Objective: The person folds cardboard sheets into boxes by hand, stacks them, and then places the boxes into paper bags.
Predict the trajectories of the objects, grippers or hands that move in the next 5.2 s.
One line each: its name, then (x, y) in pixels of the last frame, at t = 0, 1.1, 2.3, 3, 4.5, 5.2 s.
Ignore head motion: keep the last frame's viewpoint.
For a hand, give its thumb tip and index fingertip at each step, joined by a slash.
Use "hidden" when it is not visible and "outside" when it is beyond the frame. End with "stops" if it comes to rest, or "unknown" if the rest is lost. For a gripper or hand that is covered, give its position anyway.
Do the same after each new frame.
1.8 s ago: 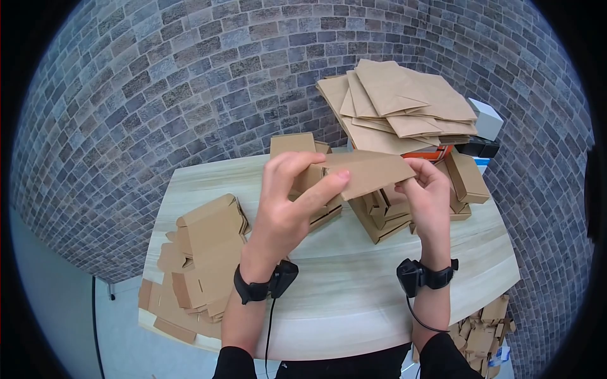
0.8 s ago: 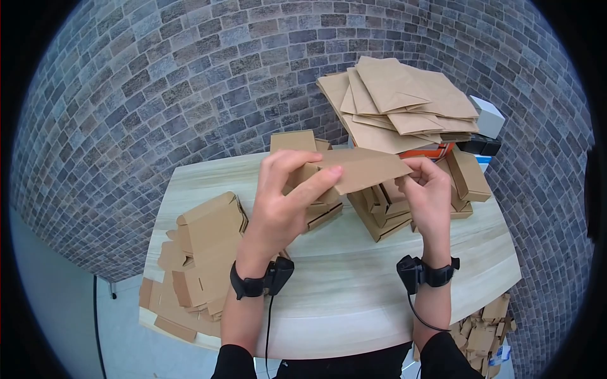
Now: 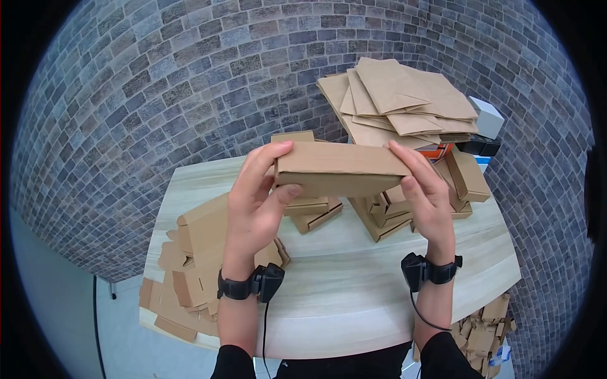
brown cardboard mailer box: (341, 169) (352, 169) (346, 171) (262, 128) (279, 142) (279, 142)
brown cardboard mailer box: (211, 246) (211, 246) (211, 246) (211, 246) (157, 273) (353, 187)
left hand: (299, 187)/(289, 143) (292, 193)/(319, 180) (282, 173)/(284, 137) (224, 128)/(232, 128) (113, 248)/(114, 266) (269, 200)/(238, 152)
right hand: (396, 178)/(392, 146) (401, 173)/(388, 148) (387, 183)/(407, 127) (398, 183)/(415, 125) (407, 201)/(394, 184) (471, 205)/(405, 146)

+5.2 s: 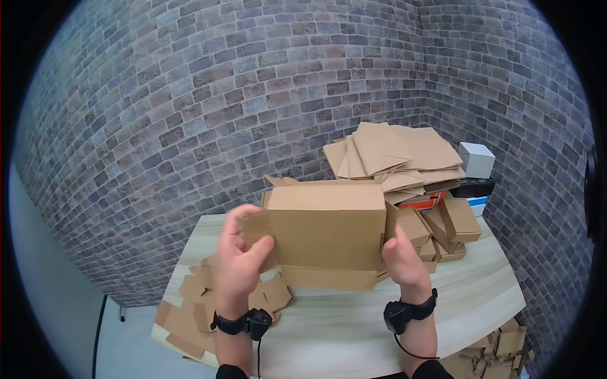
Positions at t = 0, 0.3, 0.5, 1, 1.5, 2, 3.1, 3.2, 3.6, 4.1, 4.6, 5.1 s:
brown cardboard mailer box: (326, 232) (325, 222) (316, 204) (330, 198) (337, 252) (347, 255) (329, 242) (336, 231) (349, 222) (353, 219) (357, 219) (349, 216)
left hand: (269, 238)/(252, 207) (275, 230)/(274, 195) (269, 228)/(262, 189) (275, 236)/(268, 194) (282, 233)/(281, 204) (298, 231)/(304, 207) (284, 215)/(297, 203) (270, 206)/(289, 193) (303, 219)/(292, 189) (297, 226)/(283, 188) (289, 222)/(292, 185) (286, 215)/(286, 182)
right hand: (399, 237)/(366, 202) (413, 216)/(368, 195) (373, 214)/(359, 192) (364, 237)/(367, 189) (391, 238)/(375, 195) (363, 225)/(365, 198) (318, 264)/(336, 207) (334, 237)/(348, 204) (360, 214)/(366, 196) (379, 221)/(404, 182) (402, 222)/(387, 185) (372, 220)/(392, 176)

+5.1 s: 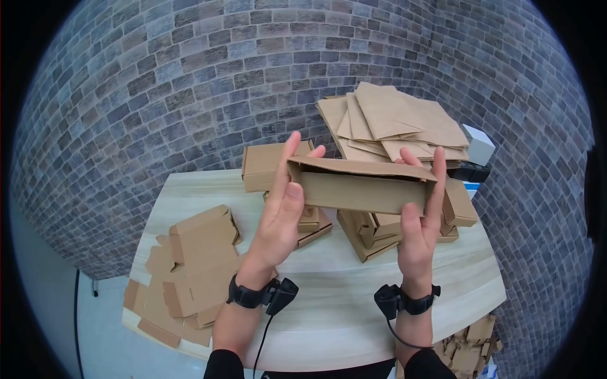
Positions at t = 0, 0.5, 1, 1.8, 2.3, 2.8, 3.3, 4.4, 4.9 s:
brown cardboard mailer box: (360, 186) (357, 186) (362, 188) (361, 191) (364, 190) (359, 196) (369, 196) (356, 203) (353, 203)
left hand: (296, 181)/(291, 134) (285, 170)/(292, 133) (288, 177)/(301, 137) (288, 189)/(299, 142) (292, 187)/(299, 140) (284, 197)/(301, 149) (322, 221)/(307, 155) (306, 208)/(285, 140) (299, 204)/(281, 142)
right hand: (414, 200)/(436, 148) (400, 214)/(436, 147) (407, 208)/(435, 149) (415, 210)/(438, 151) (413, 202)/(444, 153) (384, 218)/(433, 156) (401, 227)/(429, 156) (397, 223)/(433, 159) (395, 223)/(430, 158)

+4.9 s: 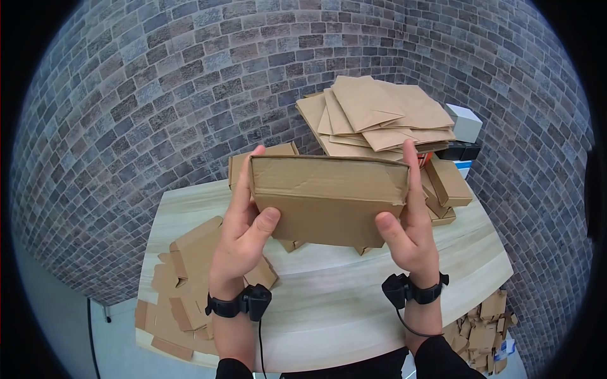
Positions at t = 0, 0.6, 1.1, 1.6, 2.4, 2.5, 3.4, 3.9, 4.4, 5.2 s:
brown cardboard mailer box: (329, 200) (339, 201) (332, 204) (334, 202) (337, 202) (336, 202) (340, 201) (335, 208) (332, 213) (332, 247)
left hand: (277, 207)/(255, 149) (274, 204)/(262, 151) (251, 194)/(262, 157) (267, 198)/(256, 153) (259, 201)/(259, 144) (259, 203)/(250, 142) (272, 207)/(252, 178) (263, 204)/(259, 167) (260, 199)/(260, 157) (290, 235)/(294, 211)
right hand: (375, 215)/(404, 144) (397, 203)/(398, 149) (378, 215)/(405, 148) (378, 211)/(377, 187) (378, 209)/(396, 174) (379, 212)/(392, 177) (386, 209)/(399, 183) (380, 214)/(392, 185) (400, 200)/(391, 158) (374, 229)/(368, 214)

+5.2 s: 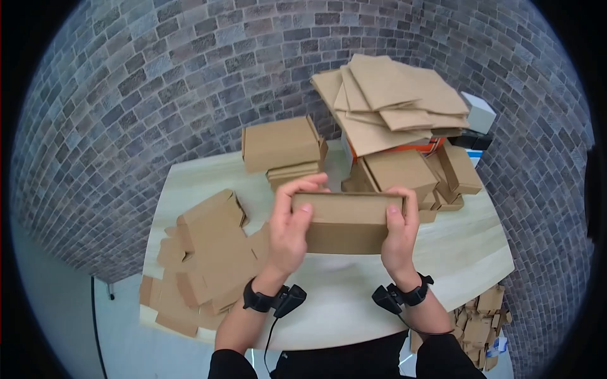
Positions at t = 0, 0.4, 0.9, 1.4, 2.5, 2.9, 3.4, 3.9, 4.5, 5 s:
brown cardboard mailer box: (345, 223) (346, 265) (348, 267) (333, 262) (283, 121) stops
brown cardboard mailer box: (218, 244) (218, 244) (218, 244) (218, 244) (218, 244) (217, 254) (214, 255) (180, 286) (286, 262) (321, 279)
left hand: (308, 207)/(313, 183) (320, 257)/(321, 244) (319, 269)/(326, 256) (320, 286)/(319, 257) (164, 265)/(164, 267) (183, 287)/(182, 292) (182, 285)/(177, 288) (142, 287)/(145, 297) (262, 294)/(251, 271) (294, 317)/(289, 280)
right hand: (391, 206)/(385, 191) (377, 257)/(373, 245) (378, 264)/(372, 246) (404, 251)/(387, 238) (342, 264)/(338, 264) (277, 248)/(275, 239) (273, 256)/(270, 247) (278, 261)/(269, 263) (369, 248)/(330, 253) (364, 297)/(346, 263)

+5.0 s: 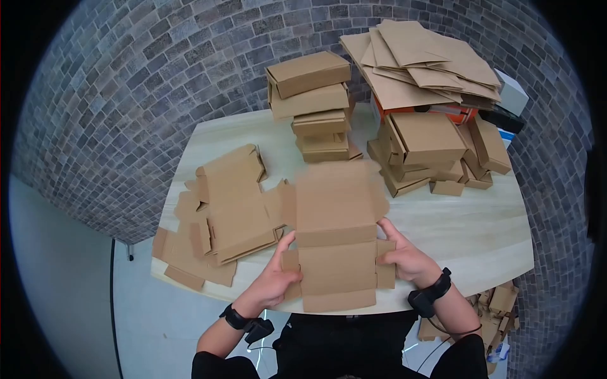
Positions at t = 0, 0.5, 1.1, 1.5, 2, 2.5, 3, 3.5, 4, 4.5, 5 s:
brown cardboard mailer box: (336, 237) (342, 277) (356, 262) (359, 259) (351, 271) (349, 279) (340, 252) (344, 233) (350, 227) (352, 219) (350, 216)
left hand: (302, 275)/(303, 235) (294, 261)/(307, 239) (296, 227)/(324, 222) (320, 240)/(328, 221) (317, 236)/(328, 223) (323, 249)/(323, 222) (319, 232)/(319, 213) (315, 195)/(335, 200) (343, 233)/(328, 190) (332, 211)/(326, 190) (315, 201)/(336, 193)
right hand: (379, 262)/(365, 223) (392, 257)/(370, 239) (388, 239)/(379, 237) (391, 237)/(382, 234) (390, 243)/(384, 242) (385, 248)/(370, 236) (378, 255)/(385, 213) (371, 275)/(388, 203) (401, 218)/(386, 205) (386, 223)/(403, 189) (398, 222)/(393, 196)

